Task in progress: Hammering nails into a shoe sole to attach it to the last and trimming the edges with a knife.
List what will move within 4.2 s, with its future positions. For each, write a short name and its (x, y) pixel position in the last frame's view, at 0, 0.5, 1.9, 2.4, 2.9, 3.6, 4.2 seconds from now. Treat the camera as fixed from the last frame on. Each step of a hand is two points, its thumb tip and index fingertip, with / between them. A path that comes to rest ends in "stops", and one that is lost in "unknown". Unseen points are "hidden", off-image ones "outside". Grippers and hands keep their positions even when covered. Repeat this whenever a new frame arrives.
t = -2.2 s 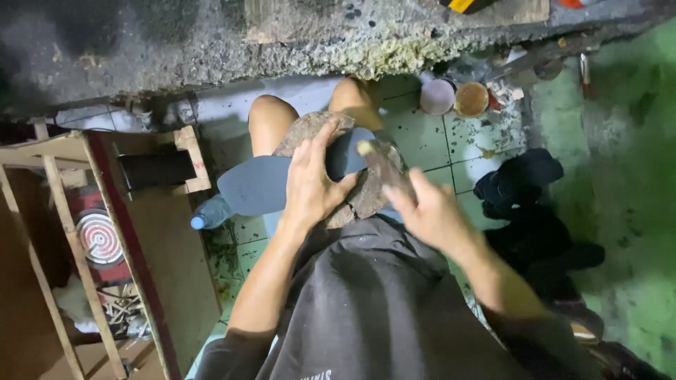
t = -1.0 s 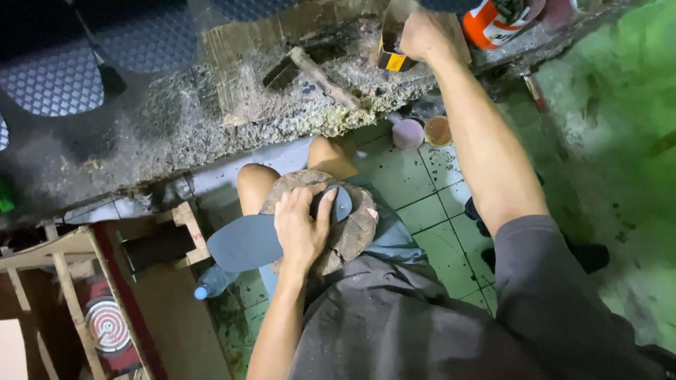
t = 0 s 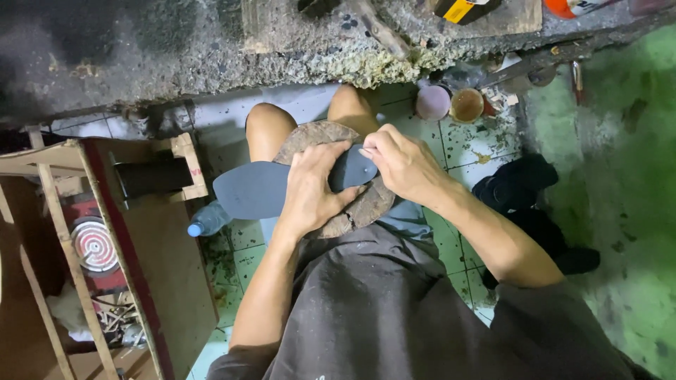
wooden-handled hammer: (378, 25) (378, 25) (479, 192) (387, 40) (368, 14) stops
dark grey shoe sole: (287, 185) (287, 185) (289, 186) (291, 188) (293, 182) (309, 177) (290, 190)
left hand: (355, 194)/(349, 145) (354, 193)/(348, 144) (354, 189)/(349, 144) (378, 197)/(354, 146) (352, 145)/(352, 151) (365, 182)/(351, 135) (337, 165)/(343, 147)
right hand: (368, 150)/(366, 147) (357, 156)/(360, 152) (409, 194)/(426, 202) (380, 58)/(396, 53) outside outside (355, 150)/(351, 149)

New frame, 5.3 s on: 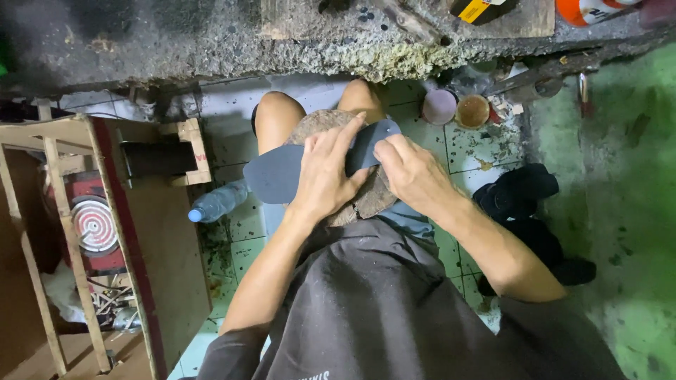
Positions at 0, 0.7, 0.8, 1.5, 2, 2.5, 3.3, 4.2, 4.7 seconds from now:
wooden-handled hammer: (407, 19) (407, 19) (410, 44) (428, 162) (474, 227) (493, 291) (458, 213) outside outside
left hand: (364, 171)/(361, 117) (363, 169)/(346, 115) (364, 167)/(348, 115) (365, 168)/(374, 153) (365, 167)/(373, 145) (364, 167)/(355, 114) (366, 167)/(355, 118) (379, 166)/(369, 118) (377, 185)/(369, 128)
right hand: (383, 154)/(375, 150) (381, 97)/(384, 82) unknown

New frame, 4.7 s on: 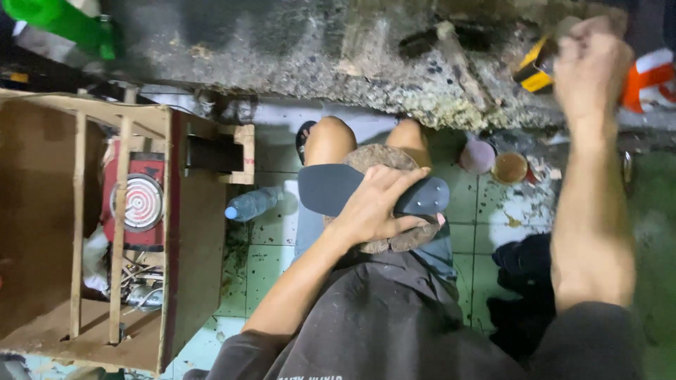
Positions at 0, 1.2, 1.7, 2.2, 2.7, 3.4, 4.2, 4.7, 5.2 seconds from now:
wooden-handled hammer: (459, 63) (459, 63) (459, 63) (459, 63) (472, 132) (486, 206) (464, 229) (458, 65) (468, 67)
dark grey shoe sole: (368, 193) (363, 192) (362, 192) (358, 188) (366, 193) (365, 194) (364, 193) (373, 197) (384, 198)
left hand: (421, 223)/(426, 170) (409, 216)/(416, 169) (409, 216)/(414, 159) (407, 215)/(414, 158) (410, 215)/(413, 159) (406, 214)/(407, 154) (409, 216)/(411, 158) (418, 217)/(417, 166) (416, 223)/(412, 167)
right hand: (569, 45)/(568, 43) (432, 188)/(430, 186) (427, 186)/(427, 186) (423, 191)/(422, 188) unknown

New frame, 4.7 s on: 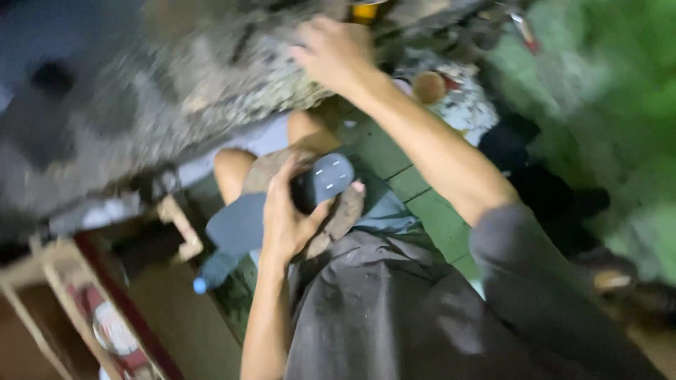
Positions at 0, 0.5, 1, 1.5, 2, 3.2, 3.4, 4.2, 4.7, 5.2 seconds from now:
wooden-handled hammer: (283, 38) (306, 31) stops
dark grey shoe sole: (275, 208) (286, 203) (406, 166) (478, 209) hidden hidden hidden hidden hidden hidden
dark grey shoe sole: hidden hidden hidden hidden hidden hidden (349, 108) (281, 212) (277, 209) (287, 207)
left hand: (329, 199)/(298, 156) (335, 204)/(295, 158) (421, 178)/(379, 118) (468, 207)/(462, 176) (434, 230)/(433, 209) (309, 179)/(311, 164) (250, 162)/(293, 121) (328, 214)/(315, 180) (332, 209)/(314, 168) (341, 206)/(322, 167)
right hand: (291, 51)/(309, 47) (325, 190)/(326, 170) (412, 205)/(426, 153) (492, 215)/(490, 211) (476, 217)/(473, 214) unknown

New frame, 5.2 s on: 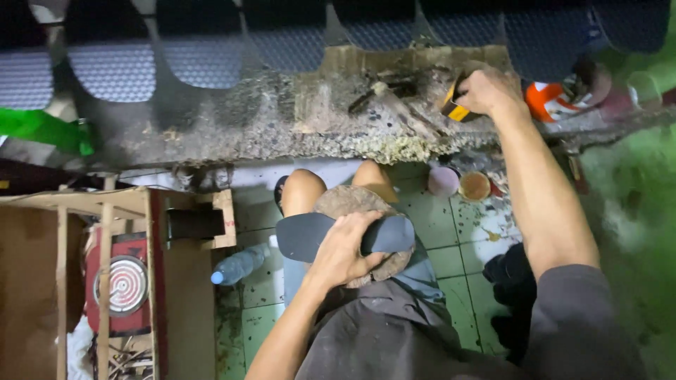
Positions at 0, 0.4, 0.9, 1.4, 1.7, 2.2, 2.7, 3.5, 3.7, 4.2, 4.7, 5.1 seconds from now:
wooden-handled hammer: (401, 109) (401, 109) (401, 109) (401, 109) (401, 109) (401, 109) (401, 109) (418, 184) (518, 302) (420, 234) (412, 178) (399, 113)
dark grey shoe sole: (340, 236) (330, 240) (322, 233) (321, 229) (325, 231) (322, 237) stops
left hand: (384, 254)/(380, 216) (377, 250)/(372, 214) (376, 240)/(362, 202) (375, 232)/(366, 207) (375, 235)/(380, 232) (372, 239)/(367, 204) (372, 240)/(365, 200) (366, 238)/(356, 198) (369, 237)/(358, 197) (370, 238)/(360, 197) (377, 242)/(363, 198) (392, 226)/(371, 198)
right hand: (460, 97)/(461, 97) (458, 91)/(458, 92) (461, 80)/(470, 64) (391, 196)/(384, 190) (383, 235)/(380, 228) (397, 222)/(394, 221) (390, 225)/(387, 225) (423, 195)/(427, 187) (473, 291)/(460, 297) (415, 265)/(429, 275) (409, 196)/(429, 201) (434, 85)/(439, 94)

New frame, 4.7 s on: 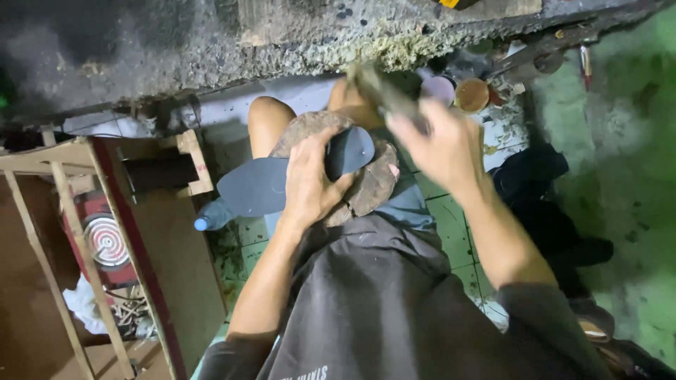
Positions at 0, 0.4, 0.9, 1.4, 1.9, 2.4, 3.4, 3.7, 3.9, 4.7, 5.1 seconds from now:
wooden-handled hammer: (389, 97) (365, 2) (365, 2) (365, 2) (365, 2) (365, 2) (379, 58) (384, 75) (386, 87) (397, 159) (380, 150)
left hand: (357, 179)/(335, 130) (371, 161)/(345, 128) (373, 179)/(350, 143) (372, 180)/(352, 138) (339, 147)/(347, 141) (363, 183)/(340, 134) (365, 184)/(342, 131) (368, 184)/(348, 129) (358, 185)/(339, 128) (361, 188)/(349, 143) (364, 182)/(349, 137)
right hand: (390, 121)/(415, 125) outside outside outside (342, 134)/(346, 132) (368, 142)/(364, 137) (349, 34)/(358, 11) (361, 16)/outside (398, 118)/(404, 107) (399, 192)/(404, 192) (396, 166)/(412, 176)

